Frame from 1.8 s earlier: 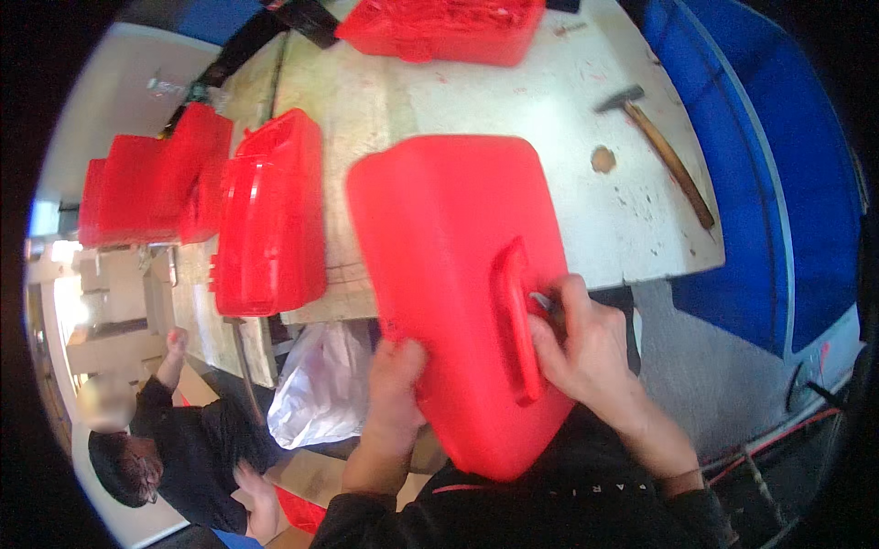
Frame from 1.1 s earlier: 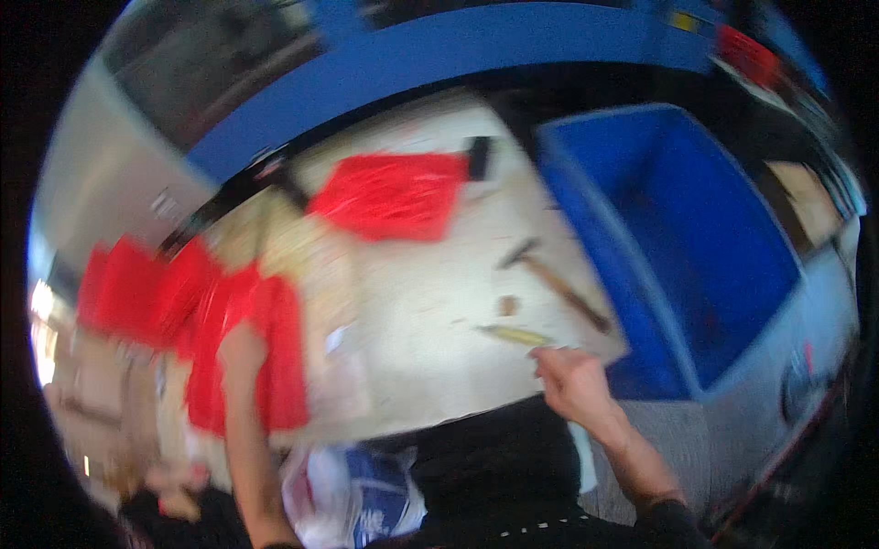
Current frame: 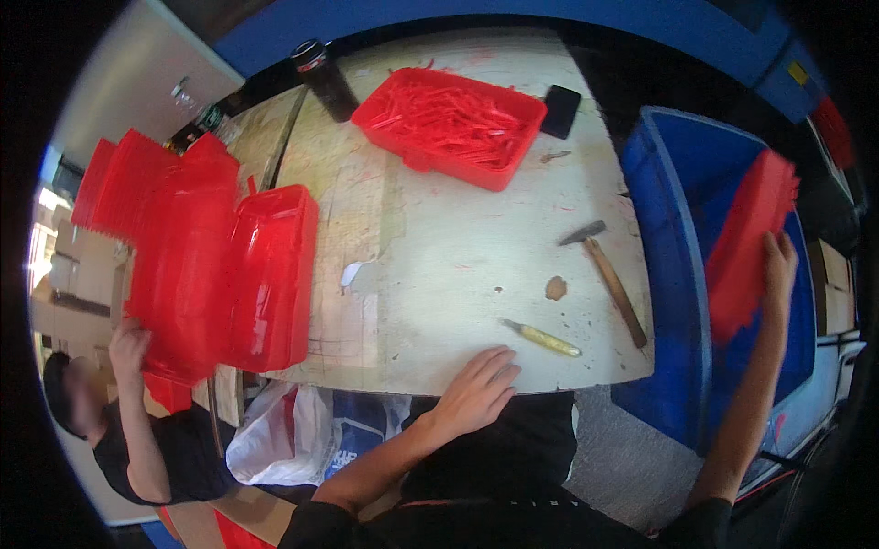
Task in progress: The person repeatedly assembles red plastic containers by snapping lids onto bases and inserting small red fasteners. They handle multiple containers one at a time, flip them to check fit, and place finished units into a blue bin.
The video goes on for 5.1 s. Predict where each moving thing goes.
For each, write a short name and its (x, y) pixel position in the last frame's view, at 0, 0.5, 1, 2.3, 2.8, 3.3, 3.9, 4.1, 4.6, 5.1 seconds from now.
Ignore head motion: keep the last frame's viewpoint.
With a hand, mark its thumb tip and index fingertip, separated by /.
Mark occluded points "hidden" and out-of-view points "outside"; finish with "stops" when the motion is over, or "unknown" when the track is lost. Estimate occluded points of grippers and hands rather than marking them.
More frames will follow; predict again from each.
red plastic toolbox lid: (749, 244) (392, 280) (390, 311) (436, 342) (436, 342) (436, 342) (441, 365) (471, 387) stops
small red plastic strip: hidden hidden hidden (530, 90) (540, 146) (578, 350) (600, 338) (519, 297) (493, 280) (491, 294)
yellow-handled trimming knife: (543, 338) (543, 338) (548, 344) (577, 325) stops
left hand: (512, 390)/(519, 370) (291, 354)/(284, 330) (404, 262)/(398, 233) (433, 267)/(437, 248) (447, 226)/(456, 202) (519, 360)/(536, 330) (487, 263)/(477, 247) (474, 279)/(475, 265) (484, 286)/(475, 275) (482, 286)/(475, 279)
right hand: (771, 234)/(779, 230) (461, 376)/(451, 358) (567, 360)/(569, 340) (530, 96)/(522, 93) (563, 133)/(550, 125) (581, 346)/(574, 339) (596, 355)/(593, 344) (526, 310)/(530, 306) (498, 287)/(512, 288) (501, 288)/(490, 298)

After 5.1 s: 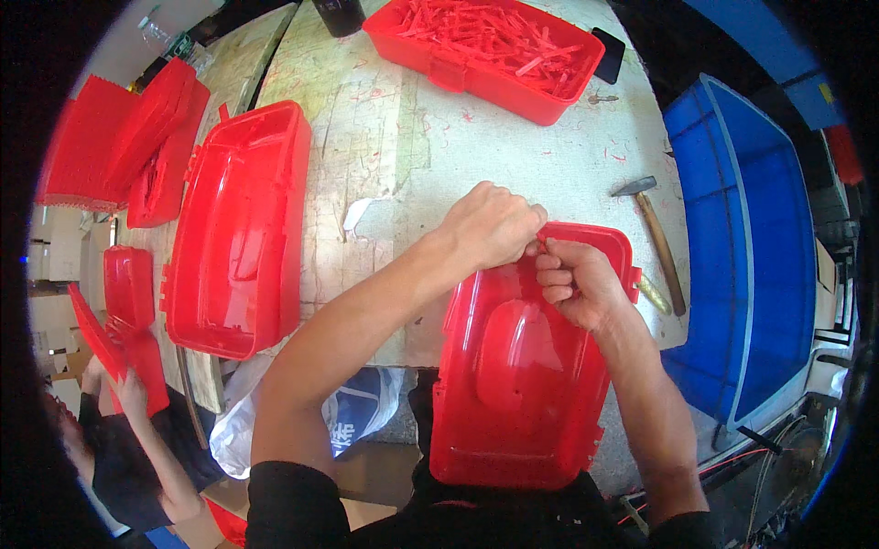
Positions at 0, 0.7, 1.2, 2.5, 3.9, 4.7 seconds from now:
red plastic toolbox lid: (529, 357) (533, 356) (534, 353) (562, 376) (465, 345) (504, 335)
small red plastic strip: (541, 246) (543, 234) hidden hidden hidden (588, 200)
left hand: (526, 235)/(517, 226) (523, 227)/(517, 221) (546, 244)/(572, 195) (602, 279)/(621, 254) (553, 249)/(582, 237) (468, 199)/(482, 174)
right hand: (552, 238)/(541, 250) (547, 229)/(536, 241) (579, 235)/(603, 241) (636, 265)/(652, 222) (557, 321)/(571, 322) (582, 223)/(585, 230)

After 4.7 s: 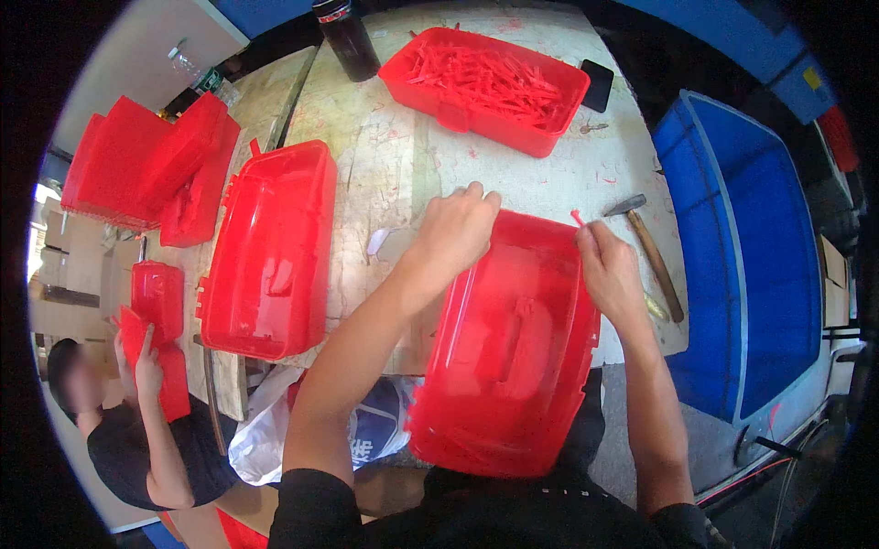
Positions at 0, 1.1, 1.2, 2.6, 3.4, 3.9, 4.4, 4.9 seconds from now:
red plastic toolbox lid: (508, 343) (472, 347) (471, 348) (532, 354) (528, 355) (529, 359) (534, 365) (520, 326)
small red plastic strip: (578, 220) hidden hidden hidden hidden hidden hidden (592, 272)
left hand: (475, 226)/(486, 204) (528, 246)/(532, 242) (530, 253)/(534, 248) (559, 257)/(564, 251) (539, 262)/(568, 230) (544, 263)/(565, 247) (556, 274)/(575, 257) (586, 240)/(610, 239)
right hand: (574, 240)/(578, 247) (542, 267)/(532, 270) (542, 273)/(533, 273) (583, 264)/(576, 266) (562, 252)/(557, 261) (573, 253)/(572, 258) (584, 262)/(583, 268) (600, 242)/(599, 247)

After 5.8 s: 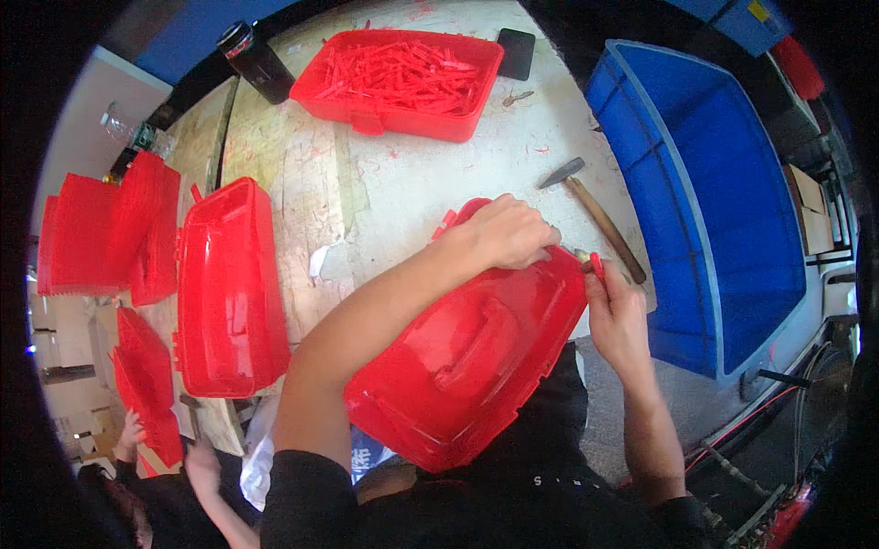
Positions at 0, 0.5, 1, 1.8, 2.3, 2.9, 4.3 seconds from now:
red plastic toolbox lid: (467, 340) (472, 333) (504, 282) (530, 304) (534, 315) (544, 348) (544, 358)
small red plastic strip: (597, 266) (602, 268) (621, 275) hidden hidden hidden hidden
left hand: (536, 253)/(537, 242) (526, 235)/(541, 228) (449, 181)/(441, 177) (428, 306)/(428, 261) (467, 229)/(481, 225) (434, 326)/(455, 318) (442, 340)/(464, 331)
right hand: (585, 279)/(590, 268) (605, 275)/(601, 274) (622, 281)/(613, 280) (445, 298)/(443, 311) (452, 297)/(449, 319) (455, 383)/(456, 405) (441, 422)/(459, 420)

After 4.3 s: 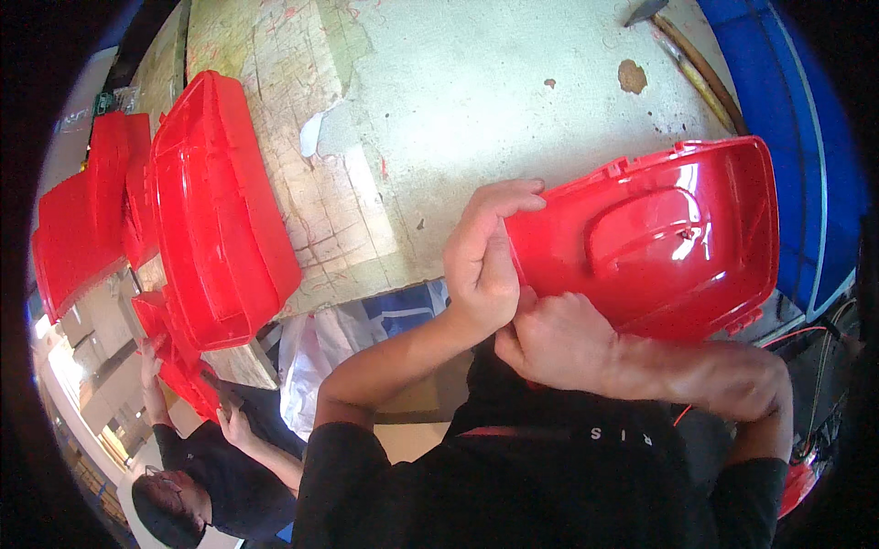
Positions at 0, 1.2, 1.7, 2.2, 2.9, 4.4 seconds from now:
red plastic toolbox lid: (643, 250) (644, 262) (647, 258) (649, 261) (551, 182) (523, 217)
small red plastic strip: hidden hidden hidden hidden (731, 140) (590, 81)
left hand: (503, 220)/(535, 206) (491, 232)/(525, 227) (487, 237)/(519, 225) (506, 222)/(512, 186) (446, 41)/(474, 10) (563, 76)/(551, 68)
right hand: (502, 332)/(524, 326) (518, 342)/(524, 346) (528, 350)/(536, 333) (526, 337)/(540, 346) (746, 153)/(726, 144) (594, 89)/(616, 107)

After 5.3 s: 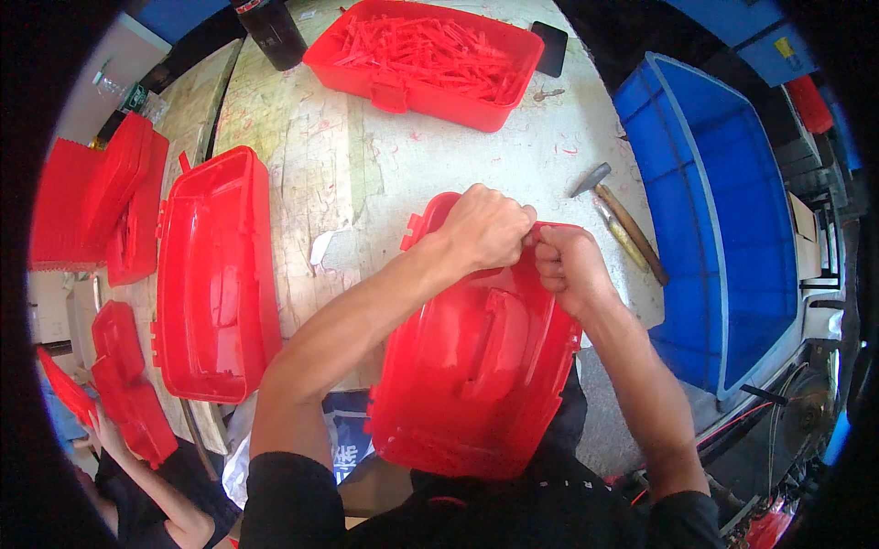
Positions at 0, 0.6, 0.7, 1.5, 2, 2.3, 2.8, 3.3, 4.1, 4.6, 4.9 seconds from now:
red plastic toolbox lid: (477, 339) (481, 339) (481, 339) (483, 340) (493, 343) (493, 341) (473, 335) (453, 335) (443, 319) (455, 322) (459, 321)
small red plastic strip: hidden hidden hidden hidden hidden hidden (536, 237) hidden hidden (347, 260) (347, 260)
yellow-handled trimming knife: (621, 235) (621, 235) (621, 235) (621, 235) (621, 235) (621, 235) (621, 235) (621, 235) (610, 326) (581, 315) (583, 314)
left hand: (516, 235)/(510, 227) (520, 236)/(515, 228) (523, 235)/(517, 227) (520, 234)/(522, 227) (528, 232)/(528, 222) (527, 235)/(532, 224) (444, 218)/(445, 177) (495, 266)/(528, 226) (462, 251)/(443, 221) (542, 267)/(522, 254) (544, 264)/(526, 252)
right hand: (541, 231)/(534, 240) (548, 238)/(539, 251) (543, 241)/(535, 252) (541, 237)/(535, 239) (544, 230)/(535, 245) (554, 230)/(549, 233) (549, 274)/(557, 260) (592, 157)/(596, 157) (605, 324)/(593, 333) (578, 307)/(568, 329) (577, 308)/(567, 331)

